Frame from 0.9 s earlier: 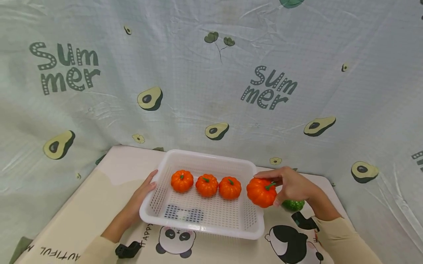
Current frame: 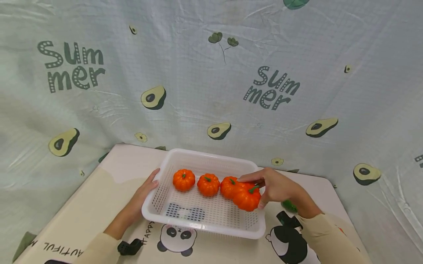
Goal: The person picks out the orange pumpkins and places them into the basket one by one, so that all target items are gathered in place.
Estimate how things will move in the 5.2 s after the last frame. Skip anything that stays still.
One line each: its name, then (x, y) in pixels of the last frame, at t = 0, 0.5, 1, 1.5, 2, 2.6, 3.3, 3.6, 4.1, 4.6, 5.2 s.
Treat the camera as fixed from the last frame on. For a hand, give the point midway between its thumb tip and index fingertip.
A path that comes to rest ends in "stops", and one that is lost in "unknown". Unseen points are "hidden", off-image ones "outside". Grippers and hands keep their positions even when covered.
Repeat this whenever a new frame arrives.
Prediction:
orange pumpkin: (247, 197) (235, 196) (227, 197) (221, 198) (218, 199) (211, 199) (203, 202) (199, 203) (194, 205) (189, 205) (184, 204)
right hand: (244, 195) (232, 195) (224, 196) (220, 197) (215, 198) (209, 198) (201, 201) (198, 202) (191, 204) (187, 203) (182, 202)

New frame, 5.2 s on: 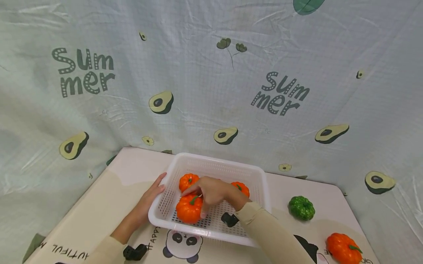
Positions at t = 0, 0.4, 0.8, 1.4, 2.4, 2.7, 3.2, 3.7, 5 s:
orange pumpkin: (190, 209) (187, 209) (186, 209) (184, 213) stops
right hand: (187, 207) (186, 207) (183, 207) (182, 212) (181, 212) (182, 208) (191, 198) (208, 189) (277, 188)

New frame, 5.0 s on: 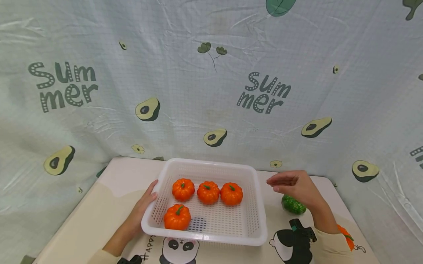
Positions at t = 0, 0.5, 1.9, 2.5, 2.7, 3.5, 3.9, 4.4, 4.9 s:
orange pumpkin: (341, 238) (341, 238) (336, 239) (332, 238) (329, 237) (306, 229) (293, 225) (283, 220) (268, 215)
right hand: (268, 185) (302, 199) (328, 235) (325, 232) (321, 229) (300, 220) (286, 216) (276, 212) (262, 210)

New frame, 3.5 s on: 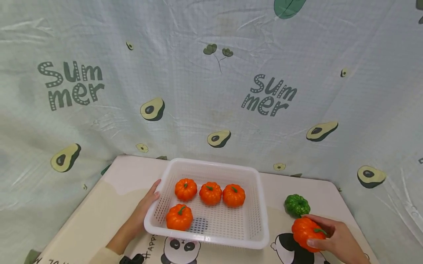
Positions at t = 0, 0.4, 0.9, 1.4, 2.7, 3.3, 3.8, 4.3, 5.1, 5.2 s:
orange pumpkin: (309, 234) (295, 230) (285, 225) (270, 219) (244, 213) (237, 211) (229, 209) (220, 209) (213, 212) (212, 212)
right hand: (302, 224) (288, 220) (278, 216) (264, 213) (237, 210) (230, 209) (222, 208) (212, 209) (205, 212) (204, 213)

